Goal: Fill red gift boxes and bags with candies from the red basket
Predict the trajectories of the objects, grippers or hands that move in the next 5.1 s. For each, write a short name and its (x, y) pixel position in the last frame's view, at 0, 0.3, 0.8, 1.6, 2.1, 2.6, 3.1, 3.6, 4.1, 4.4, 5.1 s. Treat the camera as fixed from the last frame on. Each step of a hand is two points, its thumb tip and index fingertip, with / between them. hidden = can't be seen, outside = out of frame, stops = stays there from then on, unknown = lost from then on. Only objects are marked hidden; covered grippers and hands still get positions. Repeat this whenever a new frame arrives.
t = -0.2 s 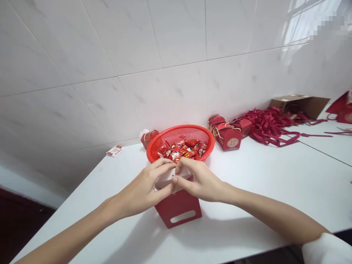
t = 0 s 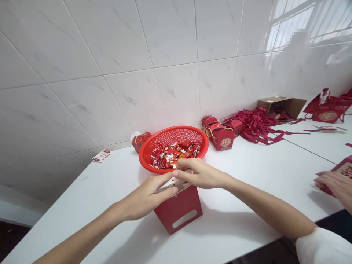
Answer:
bunch of wrapped candy packets: hidden hidden hidden hidden (173, 153) (174, 149) (175, 144) (175, 150) (176, 150) (176, 149) (179, 147)
left hand: (180, 186)/(187, 177) (177, 178)/(184, 181) unknown
right hand: (172, 173)/(183, 177) (179, 149)/(185, 155) (184, 156)/(185, 157) (186, 154)/(184, 154) (176, 155)/(171, 148) (176, 153)/(178, 149) (175, 148)/(179, 145) (176, 145)/(174, 142) (174, 149)/(172, 141) (174, 149)/(173, 148) (179, 150)/(183, 148)

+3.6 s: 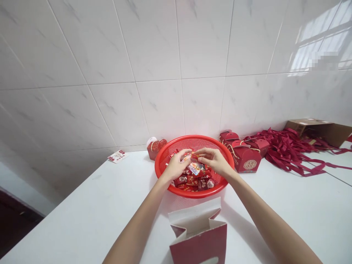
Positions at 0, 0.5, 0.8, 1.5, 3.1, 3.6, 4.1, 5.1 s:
bunch of wrapped candy packets: (194, 164) (196, 164) (195, 163) (198, 161) (200, 152) (201, 150) (203, 147) (204, 148)
left hand: (192, 158)/(193, 152) (194, 159)/(196, 156) (190, 156)/(191, 150) (187, 194)/(188, 186) unknown
right hand: (197, 158)/(194, 155) (194, 163)/(192, 154) (194, 163)/(192, 162) (198, 164)/(203, 163) (198, 155)/(202, 154) (199, 154)/(206, 154) (201, 150)/(206, 152) (203, 150)/(203, 151)

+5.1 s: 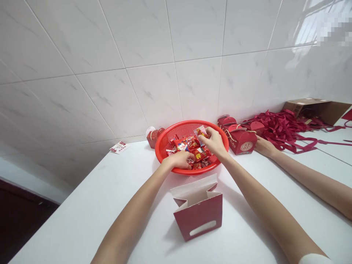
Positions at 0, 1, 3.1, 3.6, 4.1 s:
left hand: (188, 168)/(195, 164) (198, 171)/(204, 170) (190, 152)/(193, 152) (193, 168)/(197, 163) (190, 154)/(196, 152)
right hand: (200, 136)/(200, 136) (200, 137)/(201, 138) (204, 130)/(205, 130) (203, 131)/(204, 131) (203, 133)/(204, 134)

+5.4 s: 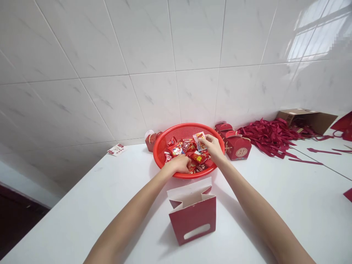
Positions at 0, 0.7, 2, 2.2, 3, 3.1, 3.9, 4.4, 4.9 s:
bunch of wrapped candy packets: (200, 141) (199, 141) (195, 147) (196, 145) (193, 149) stops
left hand: (188, 173)/(188, 171) (192, 174)/(197, 170) (190, 146)/(191, 141) (187, 143)/(191, 142) (187, 142)/(188, 145) (188, 143)/(189, 144) (186, 144)/(187, 146) (188, 145)/(187, 146) (189, 144)/(190, 146)
right hand: (199, 138)/(200, 140) (198, 138)/(199, 141) (194, 142)/(195, 144) (195, 140)/(195, 143) (192, 145)/(192, 143) (191, 146)/(191, 143) (190, 156)/(188, 150) stops

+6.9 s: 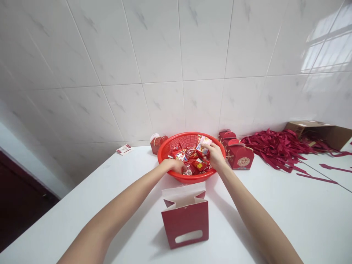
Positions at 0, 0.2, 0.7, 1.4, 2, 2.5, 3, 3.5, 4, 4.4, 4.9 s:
red plastic candy basket: (191, 158) (191, 158) (189, 157) (188, 156) (187, 156) (190, 153) (192, 149) (189, 149) (184, 146) (184, 155) (184, 158)
left hand: (179, 178)/(181, 176) (180, 178)/(183, 178) (192, 170)/(185, 172) (188, 164)/(189, 159) (193, 181)/(196, 177) unknown
right hand: (200, 144)/(203, 145) (200, 145)/(202, 146) (198, 146)/(200, 147) (197, 148)/(198, 147) (199, 147)/(201, 147) (198, 150)/(199, 149) (199, 149)/(200, 147) (200, 147)/(202, 146) (203, 141)/(205, 141) (208, 135)/(208, 141) (206, 135)/(205, 138)

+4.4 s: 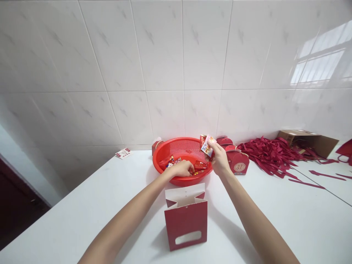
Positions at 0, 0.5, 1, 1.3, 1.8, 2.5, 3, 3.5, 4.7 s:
red paper gift bag with handle slot: (186, 219) (186, 219) (186, 219) (186, 219) (186, 219) (186, 219) (186, 219) (186, 219) (186, 210)
bunch of wrapped candy packets: (207, 145) (206, 145) (201, 150) (192, 158) (194, 156) (197, 156) (198, 160) (197, 159) (209, 165)
left hand: (188, 175)/(193, 177) (189, 157)/(188, 154) (186, 153)/(185, 150) (184, 151)/(182, 148) (186, 152)/(188, 150) (187, 158)/(185, 163) (188, 165)/(180, 172) (189, 161)/(189, 163) (180, 192)/(162, 196)
right hand: (207, 141)/(208, 146) (206, 141)/(205, 143) (198, 146)/(197, 147) (188, 155)/(188, 154) (191, 152)/(190, 151) (193, 152)/(192, 150) (191, 157)/(195, 159) (192, 154)/(192, 154) (202, 162)/(203, 160)

